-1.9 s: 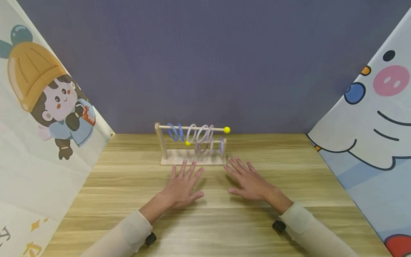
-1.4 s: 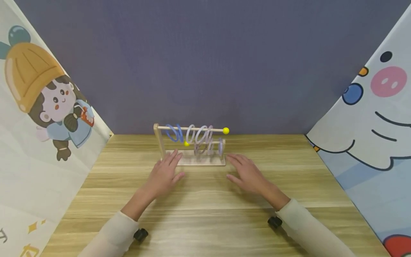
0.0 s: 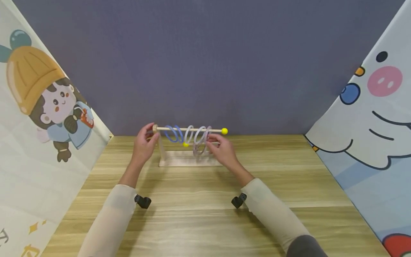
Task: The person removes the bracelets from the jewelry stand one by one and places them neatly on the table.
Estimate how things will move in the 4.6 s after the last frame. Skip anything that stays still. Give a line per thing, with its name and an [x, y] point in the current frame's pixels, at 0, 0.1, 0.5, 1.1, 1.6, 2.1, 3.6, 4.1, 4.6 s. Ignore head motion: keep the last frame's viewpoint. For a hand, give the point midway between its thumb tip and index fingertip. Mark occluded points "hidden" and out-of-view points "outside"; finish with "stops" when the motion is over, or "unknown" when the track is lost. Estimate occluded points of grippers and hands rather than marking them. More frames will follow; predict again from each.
pale pink bracelet: [207, 135] [207, 135] [207, 134] [207, 133] [214, 132] [223, 130] [217, 151] [200, 168] [194, 177]
right hand: [208, 140] [207, 140] [206, 139] [206, 138] [212, 136] [221, 135] [219, 162] [206, 178] [199, 187]

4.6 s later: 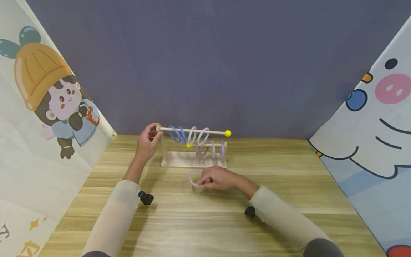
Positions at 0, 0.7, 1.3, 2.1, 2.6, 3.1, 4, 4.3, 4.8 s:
pale pink bracelet: [196, 178] [194, 185] stops
right hand: [201, 189] [200, 194] [200, 196] [200, 196] [198, 183] [197, 161] [201, 142] stops

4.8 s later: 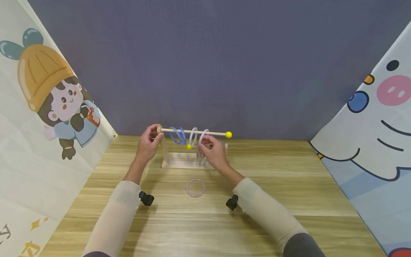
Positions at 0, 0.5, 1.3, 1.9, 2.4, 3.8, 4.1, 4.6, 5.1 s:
white bracelet: [204, 138] [205, 137] [214, 136] [223, 135] [233, 135] [225, 158] [220, 171] [219, 180] [218, 185]
right hand: [201, 142] [203, 142] [213, 142] [222, 141] [232, 141] [229, 169] [225, 181] [224, 190] [223, 195]

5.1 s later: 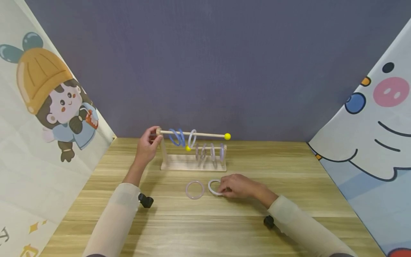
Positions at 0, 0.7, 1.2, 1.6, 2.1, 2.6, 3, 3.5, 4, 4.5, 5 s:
right hand: [222, 196] [220, 199] [220, 196] [218, 181] [212, 161] [205, 150] [199, 146] [192, 143] [189, 142] [190, 141] [194, 141]

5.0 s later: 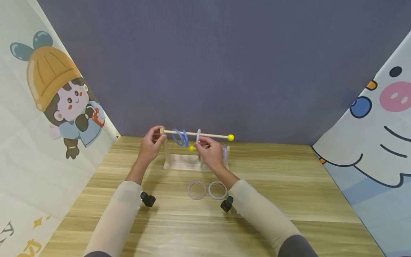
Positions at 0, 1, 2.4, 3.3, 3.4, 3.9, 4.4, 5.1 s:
white bracelet: [198, 137] [211, 137] [234, 140] [240, 151] [240, 153] [236, 171] [234, 181] [237, 192]
right hand: [197, 142] [211, 142] [234, 145] [243, 159] [244, 162] [240, 180] [238, 191] [241, 203]

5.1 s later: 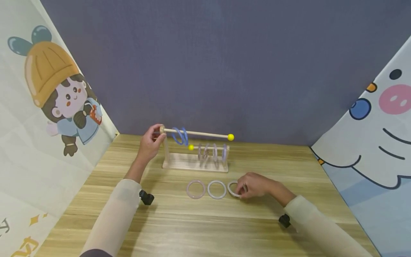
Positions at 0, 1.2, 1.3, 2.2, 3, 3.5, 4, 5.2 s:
right hand: [241, 199] [243, 203] [242, 202] [229, 176] [210, 157] [201, 147] [193, 145] [188, 140]

